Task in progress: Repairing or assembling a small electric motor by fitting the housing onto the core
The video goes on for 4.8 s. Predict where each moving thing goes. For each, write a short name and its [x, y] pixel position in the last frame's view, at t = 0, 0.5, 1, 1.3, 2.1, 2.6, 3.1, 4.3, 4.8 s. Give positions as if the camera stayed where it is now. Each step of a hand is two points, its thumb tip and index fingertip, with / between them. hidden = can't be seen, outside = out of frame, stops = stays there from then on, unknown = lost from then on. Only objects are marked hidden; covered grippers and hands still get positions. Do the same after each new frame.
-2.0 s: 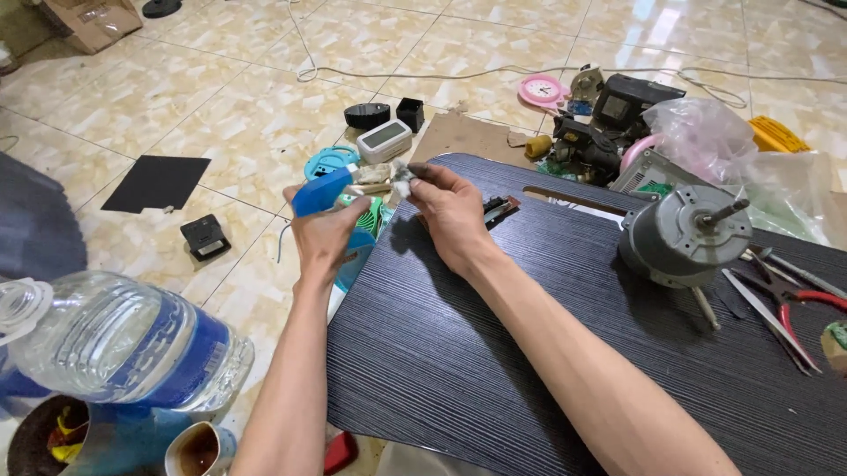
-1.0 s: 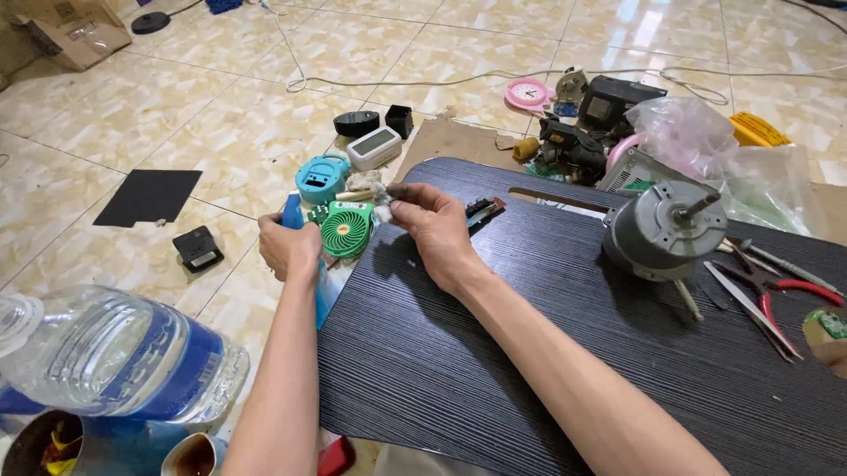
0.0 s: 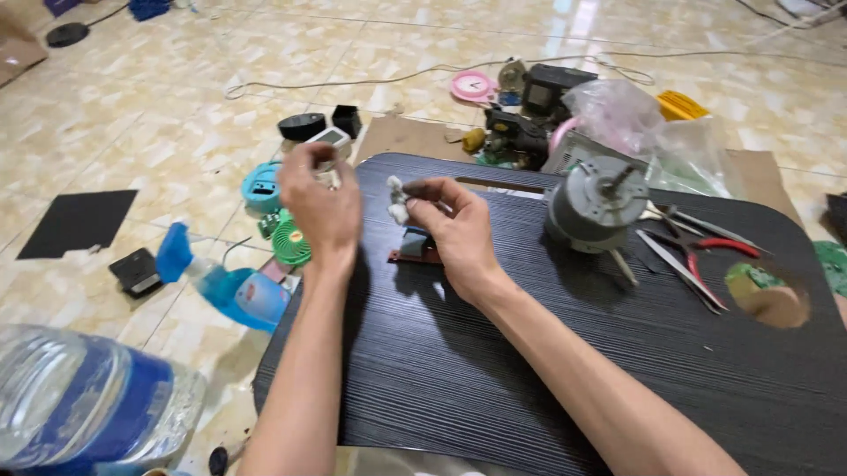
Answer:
small white cleaning wad: [397, 201] [617, 235] [652, 178] [656, 206] [645, 186] [646, 190] [654, 189] [650, 179] [619, 188]
gray electric motor: [596, 205] [598, 185] [619, 194] [623, 189] [618, 187] stops
left hand: [340, 165]/[333, 148] [557, 228]/[567, 116] [628, 232]/[599, 148] [629, 228]/[593, 144] [632, 222]/[584, 147] [630, 221]/[582, 148] [630, 226]/[582, 149] [620, 225]/[574, 155] [617, 216]/[570, 160]
right hand: [404, 204]/[405, 185] [631, 239]/[634, 226] [655, 190]/[652, 179] [662, 210]/[659, 203] [643, 201]/[642, 195] [638, 207]/[640, 205] [654, 202]/[651, 207] [645, 197]/[646, 193] [617, 202]/[612, 198]

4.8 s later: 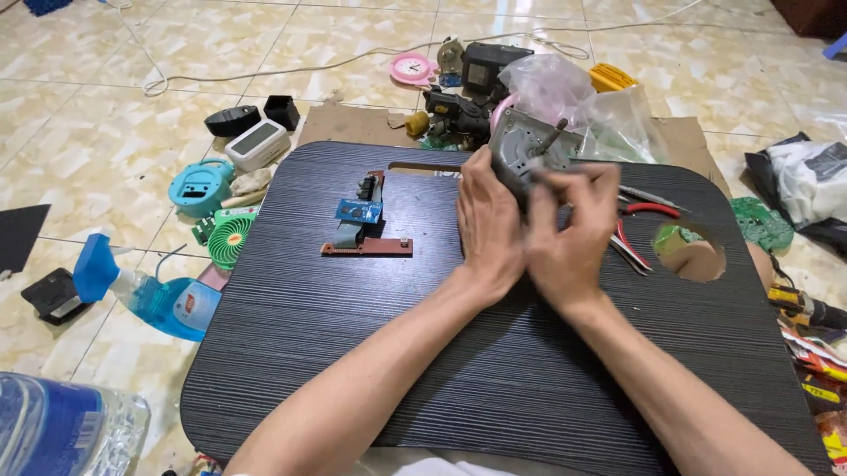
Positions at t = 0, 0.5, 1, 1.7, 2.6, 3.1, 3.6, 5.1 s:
small white cleaning wad: [536, 169] [569, 165] [567, 174] [573, 170] [510, 165] [502, 161] [506, 163] [558, 163]
gray electric motor: [529, 165] [531, 169] [530, 177] [524, 172] [517, 180] [513, 180] [511, 174] [524, 172]
left hand: [541, 197]/[493, 146] [542, 221]/[507, 151] [549, 220]/[507, 150] [531, 220]/[512, 121] [527, 199]/[505, 147] [526, 200]/[507, 148] [520, 200]/[499, 145] [542, 211]/[502, 147]
right hand: [536, 182]/[530, 179] [576, 166]/[575, 162] [569, 170]/[567, 173] [580, 169]/[573, 164] [509, 175]/[502, 170] [494, 175]/[491, 170] [504, 176]/[502, 169] [559, 185]/[552, 172]

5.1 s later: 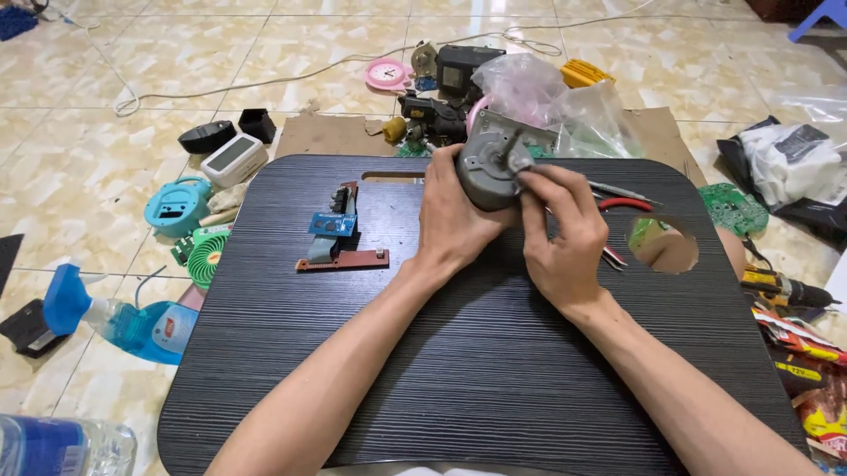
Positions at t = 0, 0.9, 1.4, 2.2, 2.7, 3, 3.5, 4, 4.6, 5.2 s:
small white cleaning wad: [521, 163] [521, 173] [521, 172] [499, 175] [502, 175] [503, 165] [502, 151] [480, 154] [511, 166] [507, 176]
gray electric motor: [492, 172] [480, 199] [481, 196] [472, 205] [472, 207] [475, 201] [481, 200] [471, 198] [480, 196] [470, 190]
left hand: [513, 210]/[469, 149] [498, 205]/[489, 165] [512, 204]/[475, 144] [478, 165]/[476, 160] [486, 158]/[486, 179] [481, 153]/[480, 171] [443, 145]/[468, 161] [440, 150]/[462, 160] [433, 149]/[454, 160] [434, 136]/[437, 164]
right hand: [524, 184]/[516, 172] [518, 195]/[514, 186] [519, 191]/[515, 182] [505, 203]/[493, 187] [510, 199]/[498, 188] [510, 187]/[497, 175] [517, 172]/[501, 162] [485, 180]/[474, 165] [518, 168]/[501, 154] [510, 182]/[505, 161]

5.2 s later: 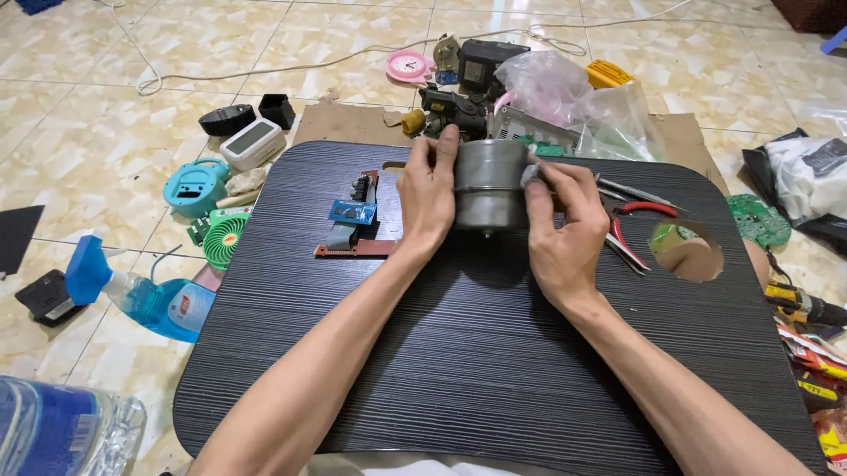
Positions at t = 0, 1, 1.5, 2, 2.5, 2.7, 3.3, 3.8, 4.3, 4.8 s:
small white cleaning wad: [529, 175] [515, 166] [513, 160] [543, 173] [527, 174] [529, 165] [527, 163] [525, 160] [520, 194] [535, 164]
gray electric motor: [490, 186] [508, 195] [505, 204] [518, 192] [509, 182] stops
left hand: [457, 130]/[457, 160] [509, 156]/[505, 145] [509, 155]/[516, 152] [527, 167]/[507, 143] [515, 163]/[487, 143] [518, 164]/[501, 150] [525, 168]/[512, 147] [525, 168]/[513, 149] [518, 152]/[505, 147] [521, 155]/[507, 147]
right hand: [531, 181]/[528, 159] [523, 180]/[510, 170] [527, 171]/[513, 166] [546, 193]/[537, 186] [534, 192]/[522, 188] [534, 170]/[527, 159] [558, 152]/[543, 144] [535, 163]/[526, 150] [524, 199]/[511, 198] [538, 162]/[542, 158]

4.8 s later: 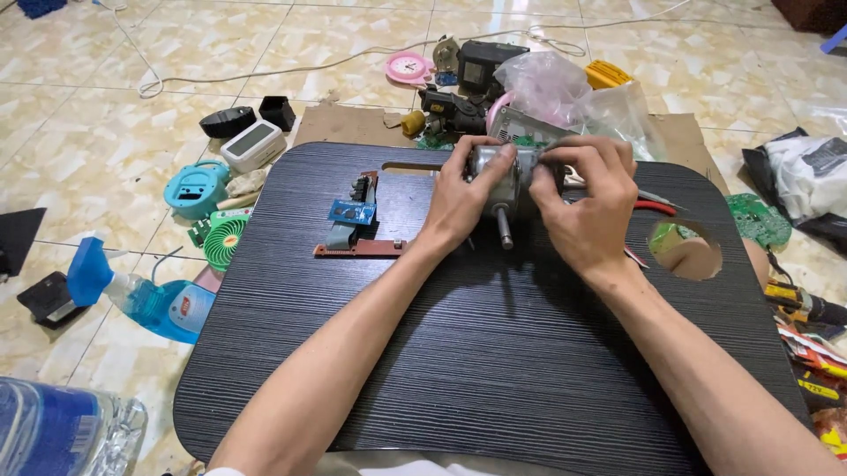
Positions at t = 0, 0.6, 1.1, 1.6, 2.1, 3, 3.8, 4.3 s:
small white cleaning wad: [537, 161] [523, 167] [543, 182] [532, 191] [516, 197] [549, 167] [539, 171] [533, 173]
left hand: [523, 153]/[509, 146] [519, 151]/[506, 144] [529, 169]/[519, 136] [523, 163]/[513, 132] [489, 144]/[492, 140] [495, 138]/[501, 144] [485, 140]/[492, 146] [512, 138]/[506, 130]
right hand: [540, 160]/[544, 156] [528, 170]/[525, 162] [542, 184]/[548, 180] [532, 197]/[529, 186] [505, 212]/[507, 207] [550, 169]/[545, 158] [503, 197]/[496, 187] [534, 177]/[533, 168]

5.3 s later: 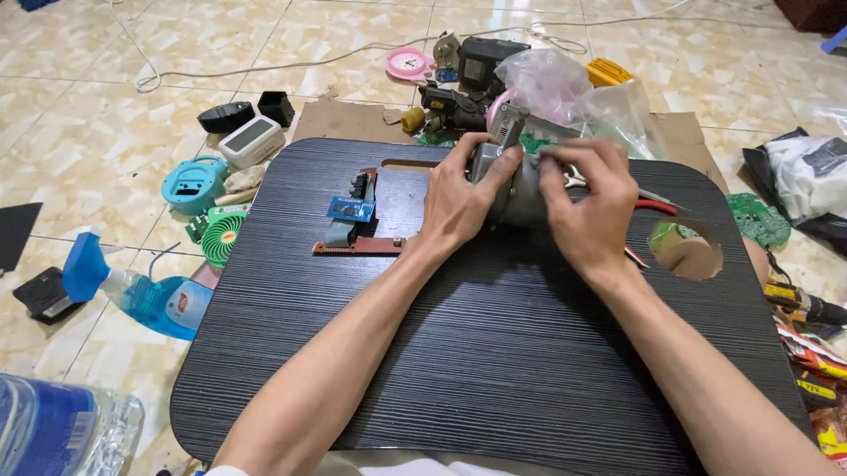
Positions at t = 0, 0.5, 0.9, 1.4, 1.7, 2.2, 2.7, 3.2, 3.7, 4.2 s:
small white cleaning wad: [540, 157] [542, 150] [536, 184] [513, 205] [541, 143] [527, 134] [512, 197] [515, 196] [538, 165] [507, 165]
gray electric motor: [516, 186] [515, 186] [512, 183] [517, 173] [509, 174] [508, 174] [507, 172] [507, 166] [500, 160] [497, 155]
left hand: [526, 157]/[505, 148] [525, 153]/[502, 148] [525, 151]/[502, 147] [525, 134]/[502, 143] [517, 132]/[499, 142] [517, 133]/[502, 141] [503, 125]/[490, 141] [501, 124]/[478, 146] [486, 151]/[461, 158] [495, 156]/[469, 138]
right hand: [544, 159]/[542, 153] [548, 151]/[541, 145] [538, 185]/[538, 180] [515, 209]/[510, 209] [550, 149]/[551, 142] [531, 134]/[534, 133] [511, 202]/[515, 195] [518, 200]/[519, 188] [544, 168]/[545, 154] [509, 169]/[510, 159]

